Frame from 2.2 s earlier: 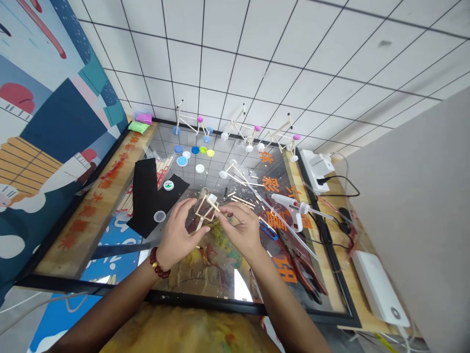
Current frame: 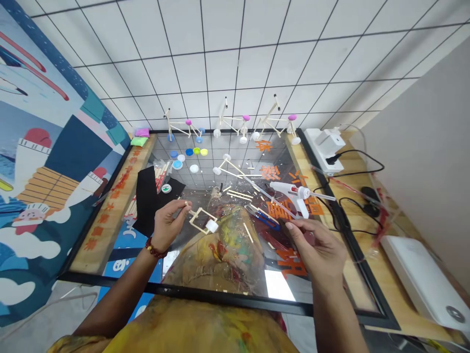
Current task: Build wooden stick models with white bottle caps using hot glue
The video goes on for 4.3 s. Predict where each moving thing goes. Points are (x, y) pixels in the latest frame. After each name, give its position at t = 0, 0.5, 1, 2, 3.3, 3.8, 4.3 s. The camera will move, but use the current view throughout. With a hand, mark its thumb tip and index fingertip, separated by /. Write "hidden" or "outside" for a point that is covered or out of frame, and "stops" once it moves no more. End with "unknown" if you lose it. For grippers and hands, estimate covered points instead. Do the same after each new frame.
wooden stick frame model with one white cap: (203, 221) (200, 222) (198, 206) (191, 202) stops
white hot glue gun: (292, 193) (292, 193) (292, 193) (292, 193) hidden (247, 191) (226, 191)
left hand: (190, 208)/(191, 208) (188, 212)/(187, 198) (189, 202)/(192, 203) stops

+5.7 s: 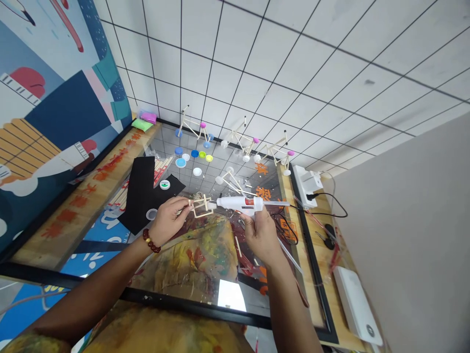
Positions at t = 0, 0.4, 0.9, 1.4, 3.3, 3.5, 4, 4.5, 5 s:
triangular stick model with two white cap wheels: (229, 180) (229, 180) (229, 180) (229, 180) (217, 250) (215, 253) (211, 255) (214, 246) (207, 254)
white hot glue gun: (242, 204) (244, 207) (300, 207) (284, 204) (284, 210) stops
left hand: (190, 206)/(195, 207) (191, 207)/(194, 203) (187, 207)/(187, 189) (186, 205)/(182, 185) (215, 263)/(216, 258) (213, 275)/(216, 268) (207, 290)/(209, 281) (214, 293)/(215, 274) (202, 277)/(203, 271)
right hand: (244, 213)/(243, 204) (246, 218)/(245, 207) (291, 214)/(294, 213) (278, 217)/(288, 213) unknown

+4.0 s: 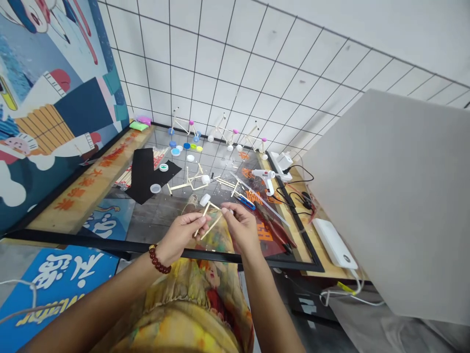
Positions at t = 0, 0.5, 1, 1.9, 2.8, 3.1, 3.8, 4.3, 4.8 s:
triangular stick model with two white cap wheels: (211, 216) (213, 209) (206, 215) (190, 211) (83, 156) (194, 197) (217, 220) (220, 211) (224, 209)
left hand: (211, 217)/(212, 220) (216, 220)/(216, 213) (205, 206)/(206, 211) (186, 199)/(185, 205) (63, 149)/(78, 151) (180, 190)/(183, 191) (206, 216)/(208, 215) (222, 218)/(228, 208) (222, 214)/(225, 204)
right hand: (224, 209)/(224, 205) (222, 216)/(221, 217) (223, 212)/(218, 213) (211, 217)/(209, 197) (259, 212)/(256, 208) (234, 214)/(235, 201) (238, 206)/(235, 204) (226, 206)/(225, 205) (227, 210)/(226, 203)

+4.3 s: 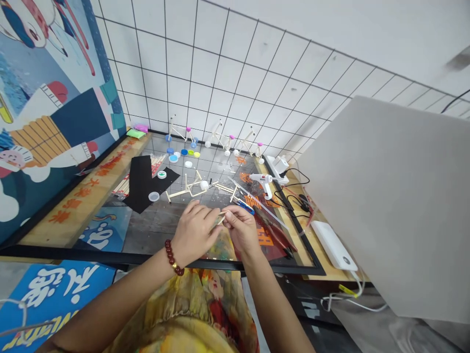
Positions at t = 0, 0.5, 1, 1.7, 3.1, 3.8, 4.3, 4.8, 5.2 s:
triangular stick model with two white cap wheels: (220, 218) (224, 215) (224, 214) (222, 201) (218, 199) stops
white hot glue gun: (263, 179) (263, 179) (263, 179) (262, 179) (254, 188) (260, 193) (260, 189) (257, 192) (253, 196)
left hand: (222, 225)/(227, 215) (222, 221)/(225, 210) (220, 221)/(224, 209) (217, 205)/(223, 199) (214, 205)/(217, 198) stops
right hand: (226, 213)/(224, 211) (227, 216)/(225, 210) (229, 213)/(228, 208) (259, 186)/(266, 185) (247, 200)/(251, 195) (251, 202)/(253, 194) (252, 200)/(251, 196) (249, 199)/(249, 195) (246, 203)/(250, 197)

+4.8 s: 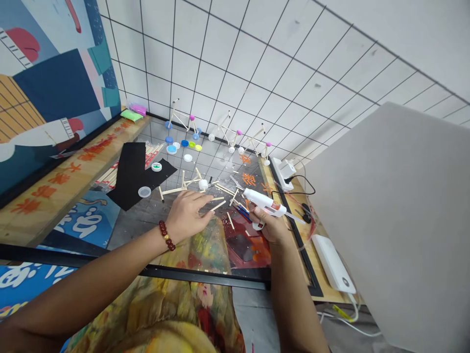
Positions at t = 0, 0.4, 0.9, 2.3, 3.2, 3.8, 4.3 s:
white hot glue gun: (264, 203) (259, 207) (256, 210) stops
right hand: (253, 208)/(252, 202) (249, 213)/(253, 205) (245, 218)/(258, 208) (244, 217)/(260, 211) stops

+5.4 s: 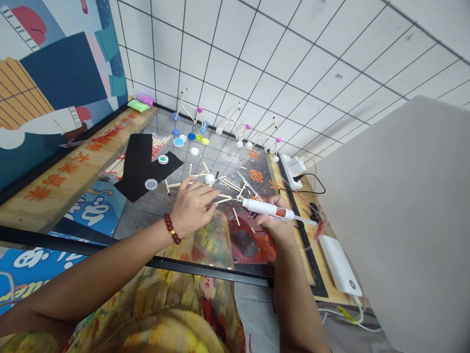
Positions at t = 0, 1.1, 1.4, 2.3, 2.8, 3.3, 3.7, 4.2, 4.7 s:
triangular stick model with two white cap wheels: (222, 199) (223, 199) (222, 199) (214, 211) (214, 213) (214, 213) (213, 212) (214, 213) (216, 219)
white hot glue gun: (267, 209) (266, 209) (268, 209) (278, 206) (270, 205) (271, 206) (274, 206) (293, 189) (280, 183)
left hand: (215, 201)/(222, 197) (215, 201)/(221, 197) (215, 201)/(222, 197) (219, 202)/(225, 204) (221, 204)/(226, 206) (221, 204)/(226, 206) (220, 203)/(226, 205) (220, 206)/(225, 206) (225, 213)/(228, 212)
right hand: (250, 217)/(270, 210) (250, 218)/(268, 209) (250, 217)/(268, 209) (262, 216)/(269, 205) (249, 214)/(264, 207) (250, 214)/(266, 206) (253, 214)/(267, 205) (278, 189)/(278, 188) (273, 185)/(273, 186)

